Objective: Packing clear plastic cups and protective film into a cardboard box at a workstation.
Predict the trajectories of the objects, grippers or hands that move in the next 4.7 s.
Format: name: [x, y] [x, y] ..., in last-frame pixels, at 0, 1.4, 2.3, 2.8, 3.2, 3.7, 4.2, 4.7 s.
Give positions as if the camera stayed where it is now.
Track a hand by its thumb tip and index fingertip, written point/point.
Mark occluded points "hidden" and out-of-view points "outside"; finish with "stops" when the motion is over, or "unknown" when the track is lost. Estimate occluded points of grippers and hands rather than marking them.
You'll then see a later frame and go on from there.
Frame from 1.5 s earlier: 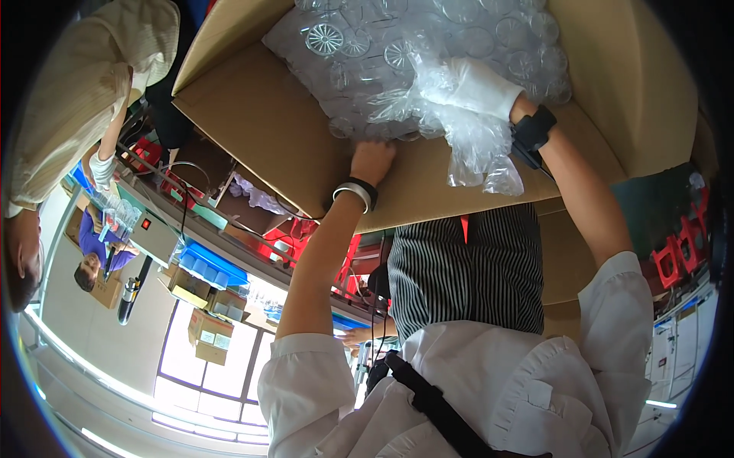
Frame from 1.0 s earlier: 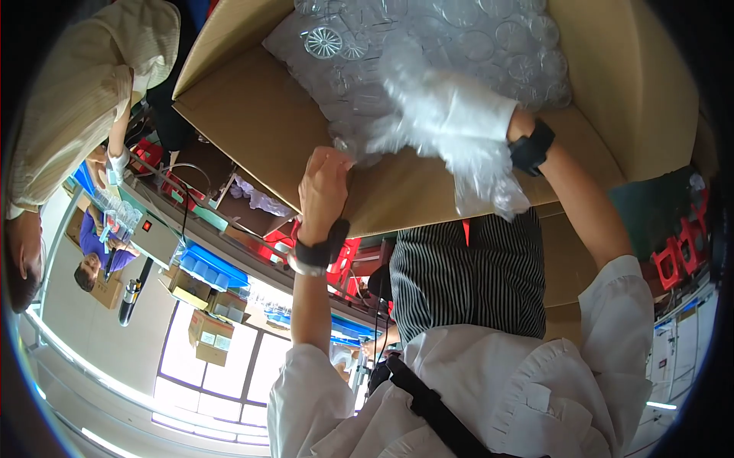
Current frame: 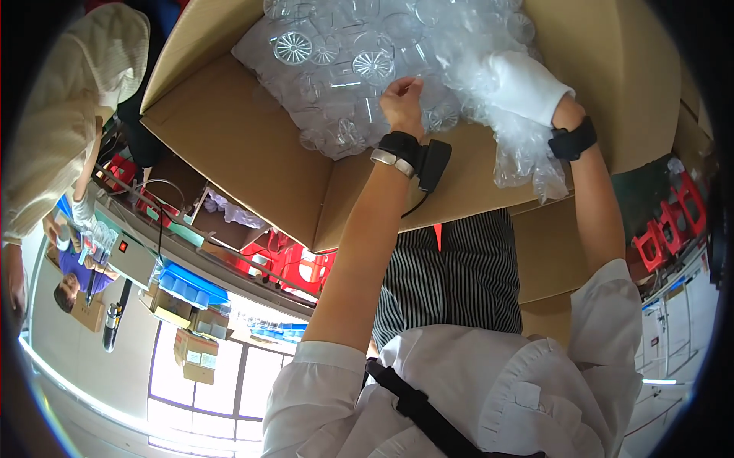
bunch of clear plastic film bags: [499, 101] [424, 167] [488, 97] [515, 110] [513, 110] [507, 105] [467, 196] [513, 168]
left hand: [416, 79]/[413, 81] [346, 130]/[347, 118] [442, 80]/[447, 75] [434, 140]/[434, 115] [433, 138]/[432, 115] [428, 120]/[425, 105] [405, 121]/[409, 106] [459, 88]/[448, 82]
right hand: [489, 79]/[492, 71] [394, 178]/[383, 167] [475, 74]/[486, 67] [497, 97]/[494, 83] [501, 92]/[505, 79] [492, 101]/[494, 82] [456, 187]/[444, 178] [511, 184]/[507, 174]

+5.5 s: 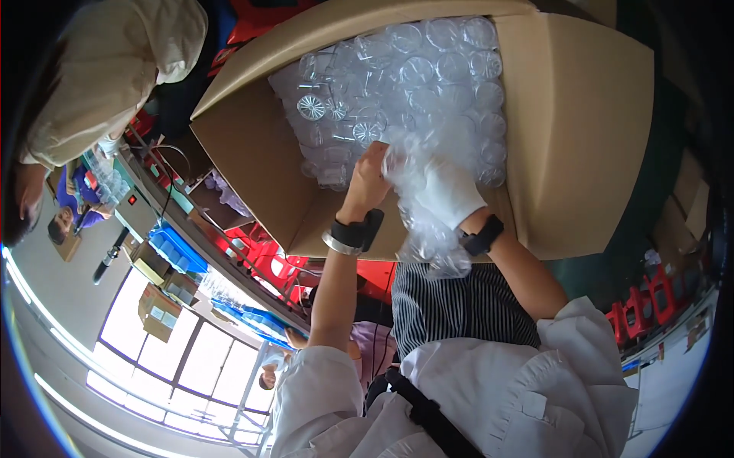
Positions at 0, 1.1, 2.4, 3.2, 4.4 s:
bunch of clear plastic film bags: [424, 195] [425, 136] [424, 197] [427, 202] [403, 145]
left hand: [398, 163]/[396, 149] [392, 119]/[394, 108] [412, 52]/[417, 49] [419, 35]/[415, 29] [365, 59]/[371, 47]
right hand: [416, 181]/[421, 169] [415, 132]/[416, 123] [413, 175]/[412, 170] [408, 181]/[407, 175] [378, 124]/[371, 99]

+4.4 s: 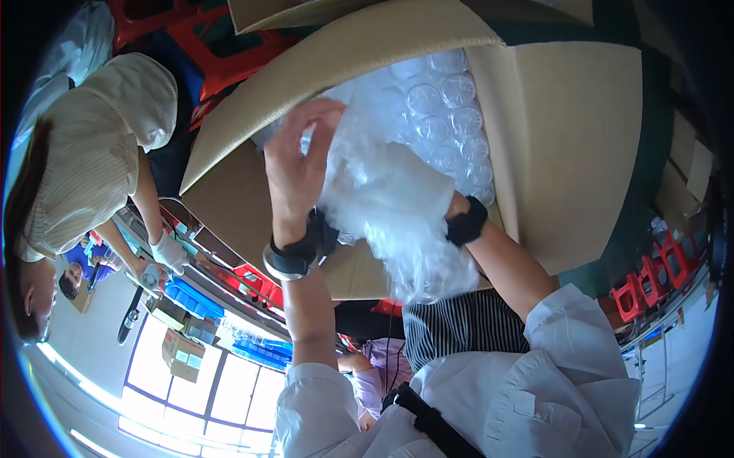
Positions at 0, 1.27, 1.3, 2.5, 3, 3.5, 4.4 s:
bunch of clear plastic film bags: [388, 200] [410, 170] [410, 171] [414, 181] [426, 223] [423, 151] [384, 239]
left hand: [336, 121]/[339, 106] [384, 102]/[383, 91] [385, 100]/[384, 88] [375, 99]/[378, 89] [422, 80]/[423, 74] [383, 118]/[387, 106] [428, 105]/[431, 100]
right hand: [360, 183]/[350, 157] [392, 151]/[387, 127] [393, 155]/[388, 131] [395, 178]/[390, 165] [411, 207]/[408, 191] [414, 112]/[415, 88] [412, 270]/[397, 244]

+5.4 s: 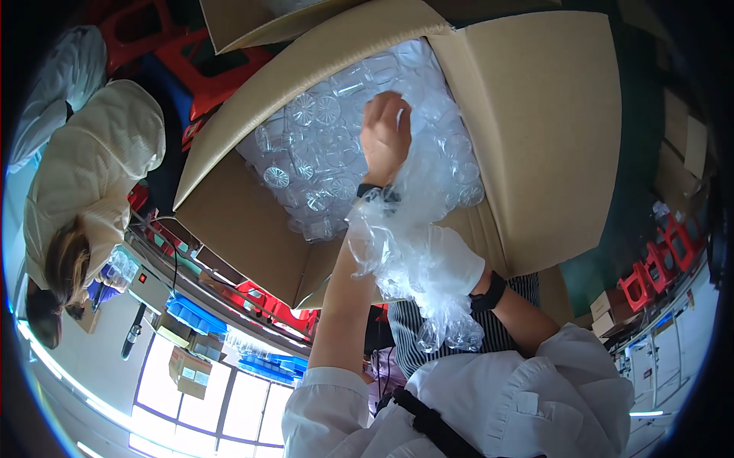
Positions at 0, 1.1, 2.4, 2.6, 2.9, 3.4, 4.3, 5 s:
bunch of clear plastic film bags: [413, 261] [412, 193] [440, 262] [442, 261] [449, 259] [423, 247] [437, 287] [443, 283]
left hand: [407, 113]/[408, 110] [387, 169]/[385, 153] [434, 145]/[434, 141] [433, 143]/[432, 140] [415, 150]/[414, 146] [392, 212]/[395, 199] [421, 188]/[423, 189] [425, 187]/[427, 185]
right hand: [411, 267]/[398, 242] [412, 175]/[410, 134] [437, 270]/[431, 252] [438, 268]/[432, 248] [442, 264]/[436, 236] [408, 237]/[401, 216] [422, 290]/[410, 268] [436, 279]/[428, 263]

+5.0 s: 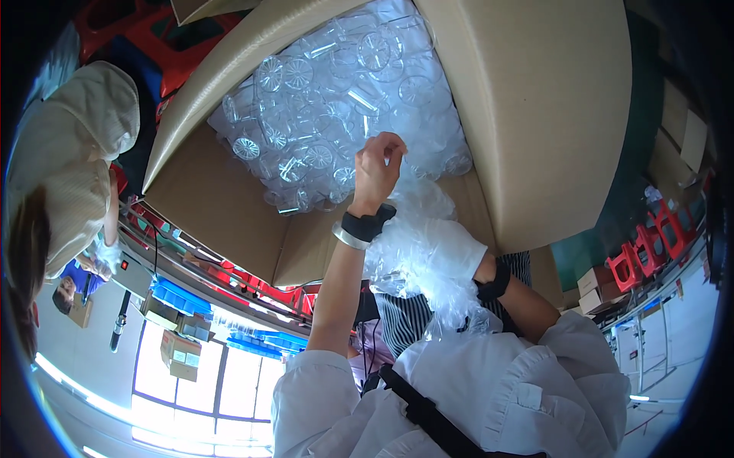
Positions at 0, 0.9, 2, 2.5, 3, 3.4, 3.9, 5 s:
bunch of clear plastic film bags: [424, 258] [422, 270] [421, 261] [428, 266] [436, 251] [444, 252] [426, 265] [436, 247]
left hand: [402, 155]/[405, 153] [456, 155]/[461, 145] [389, 160]/[395, 151] [418, 175]/[423, 165] [412, 180]/[418, 175] [418, 233]/[425, 226] [391, 177]/[382, 168] [383, 213]/[376, 180]
right hand: [416, 254]/[408, 236] [411, 261]/[405, 247] [428, 274]/[424, 258] [428, 275]/[430, 264] [438, 259]/[433, 238] [442, 266]/[439, 245] [439, 275]/[435, 262] [431, 247]/[409, 233]

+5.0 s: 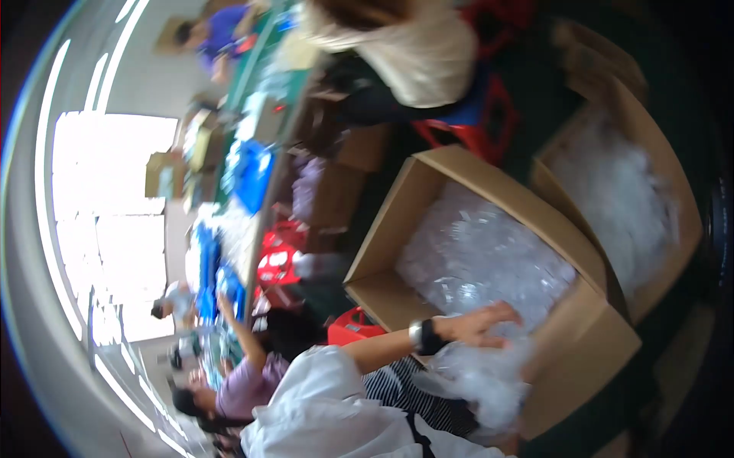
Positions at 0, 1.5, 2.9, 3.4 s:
bunch of clear plastic film bags: [482, 378] [654, 257] [650, 234] [650, 234]
clear plastic cup: hidden hidden [447, 323] [426, 330]
left hand: [504, 342]/[513, 329] [521, 337]/[532, 319] [448, 313]/[453, 310] [425, 321]/[432, 321]
right hand: [473, 377]/[473, 361] [646, 245]/[654, 236] [571, 323]/[578, 303] [500, 305]/[516, 274]

